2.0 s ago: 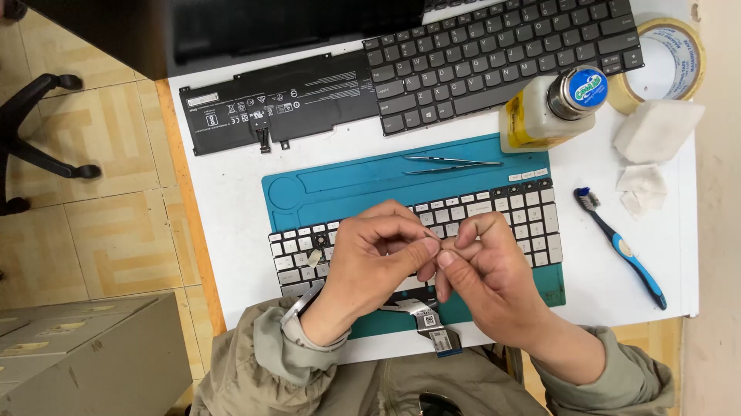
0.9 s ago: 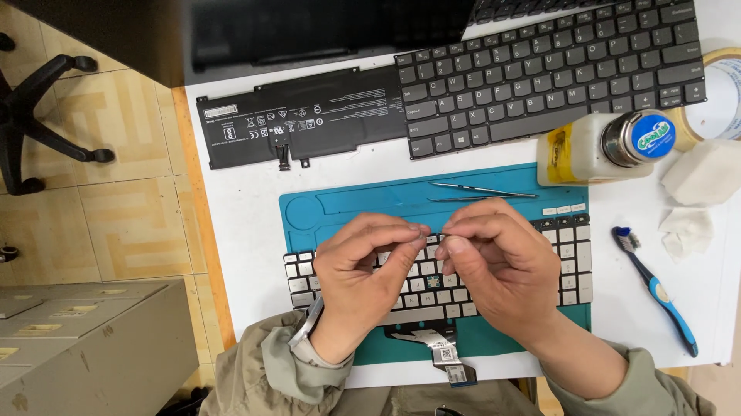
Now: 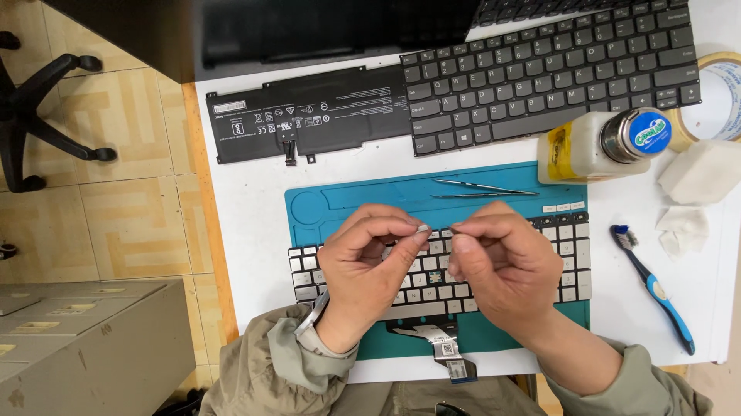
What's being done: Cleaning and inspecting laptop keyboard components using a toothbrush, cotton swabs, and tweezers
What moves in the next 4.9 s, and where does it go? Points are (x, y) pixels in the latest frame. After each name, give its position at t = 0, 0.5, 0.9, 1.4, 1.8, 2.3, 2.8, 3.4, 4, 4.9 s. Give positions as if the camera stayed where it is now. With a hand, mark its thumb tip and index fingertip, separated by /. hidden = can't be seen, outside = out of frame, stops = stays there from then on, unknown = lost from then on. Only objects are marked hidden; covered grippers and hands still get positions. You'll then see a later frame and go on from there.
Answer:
small metal scalpel blade: (450, 230) (439, 239) (439, 239) (433, 240) (437, 240) (437, 240) (438, 240) (430, 245) (438, 242) (443, 239)
left hand: (427, 236)/(416, 233) (428, 237)/(417, 233) (428, 239)/(418, 233) (426, 237)/(418, 235) (430, 239)/(421, 236) (423, 238)/(389, 224) (424, 237)/(390, 225) stops
right hand: (463, 240)/(459, 233) (445, 248)/(445, 245) (443, 248)/(442, 244) (440, 251)/(437, 244) (442, 248)/(442, 243) (443, 251)/(443, 244) (446, 251)/(443, 244) (435, 257)/(436, 249) (443, 252)/(444, 246) (448, 249)/(448, 244)

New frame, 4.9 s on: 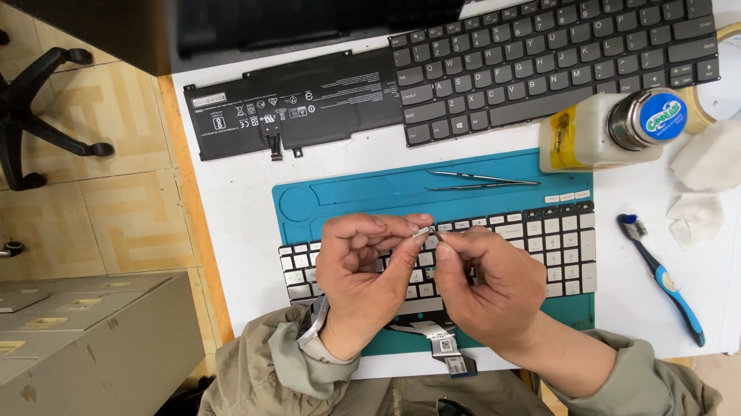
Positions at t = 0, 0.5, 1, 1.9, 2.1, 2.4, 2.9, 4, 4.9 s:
small metal scalpel blade: (439, 237) (436, 240) (433, 242) (433, 240) (429, 246) (455, 250) (460, 231) (433, 243) (435, 243)
right hand: (444, 248)/(445, 242) (443, 248)/(444, 245) (440, 253)/(442, 244) (443, 248)/(441, 244) (436, 260)/(438, 248) (468, 261)/(465, 251) (470, 244)/(463, 241) (442, 246)/(436, 255) (443, 247)/(440, 254)

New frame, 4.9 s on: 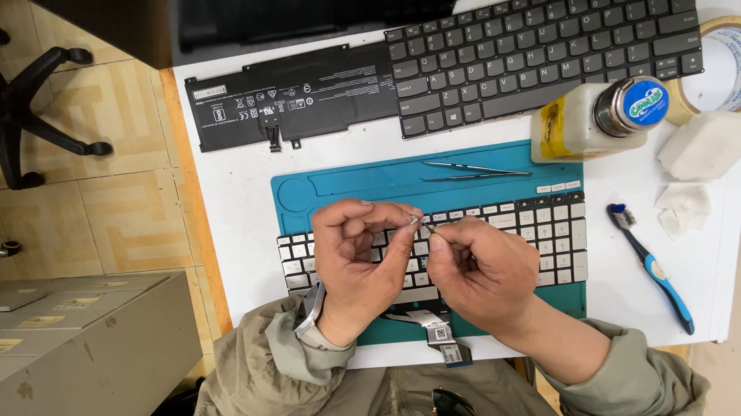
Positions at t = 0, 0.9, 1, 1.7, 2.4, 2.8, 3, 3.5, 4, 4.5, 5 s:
left hand: (412, 226)/(367, 209) (412, 226)/(367, 209) (411, 225)/(366, 209) (412, 226)/(368, 208) (413, 226)/(368, 209) (411, 225)/(369, 209) (411, 225)/(371, 212) (410, 226)/(374, 215) (410, 226)/(373, 217) (406, 225)/(380, 206) (405, 224)/(354, 185)

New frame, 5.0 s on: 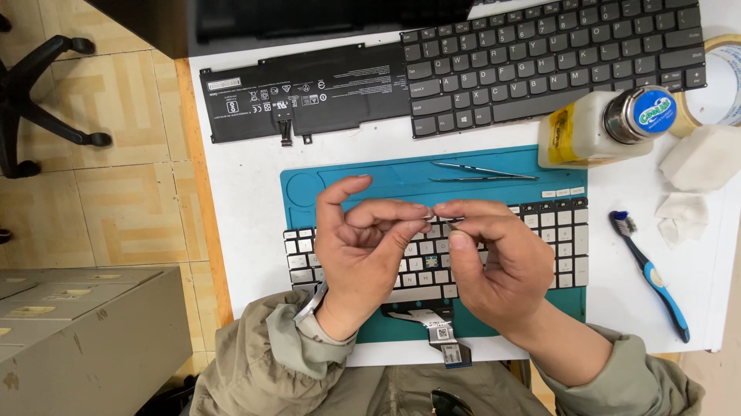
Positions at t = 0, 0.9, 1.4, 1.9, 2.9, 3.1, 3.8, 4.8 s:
small silver keycap: (427, 216) (444, 240) (431, 227) stops
small metal scalpel blade: (452, 226) (456, 247) (444, 238) stops
left hand: (415, 222)/(367, 181) (448, 244)/(440, 238) (433, 238)/(426, 232) (430, 238)/(423, 234) (434, 239)/(427, 236) (434, 239)/(425, 237) (434, 239)/(426, 238) (439, 239)/(433, 237)
right hand: (455, 229)/(456, 236) (463, 234)/(455, 238) (451, 240)/(451, 253) (454, 235)/(453, 251) (449, 241)/(448, 252) stops

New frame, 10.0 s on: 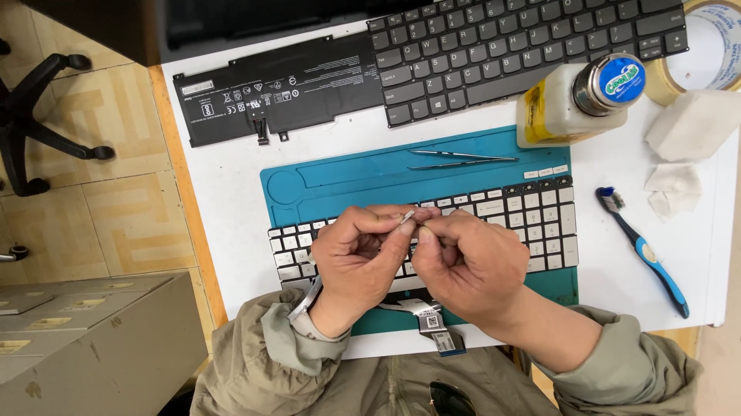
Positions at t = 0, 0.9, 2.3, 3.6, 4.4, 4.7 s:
small silver keycap: (408, 216) (397, 210) (400, 233) (412, 224) (404, 219) (402, 218)
small metal scalpel blade: (418, 224) (565, 200) (589, 244) (589, 244) (589, 244) hidden
blue and black toothbrush: (644, 251) (644, 251) (492, 277) (473, 245) (489, 245) (523, 241)
left hand: (412, 227)/(403, 227) (399, 225)/(395, 222) (396, 227)/(400, 229) (411, 230)/(412, 220) (405, 226)/(407, 217) (404, 224)/(405, 217)
right hand: (427, 229)/(423, 233) (575, 203)/(574, 200) (468, 265)/(459, 255) (425, 221)/(424, 238) (458, 232)/(462, 239) (498, 234)/(494, 231)

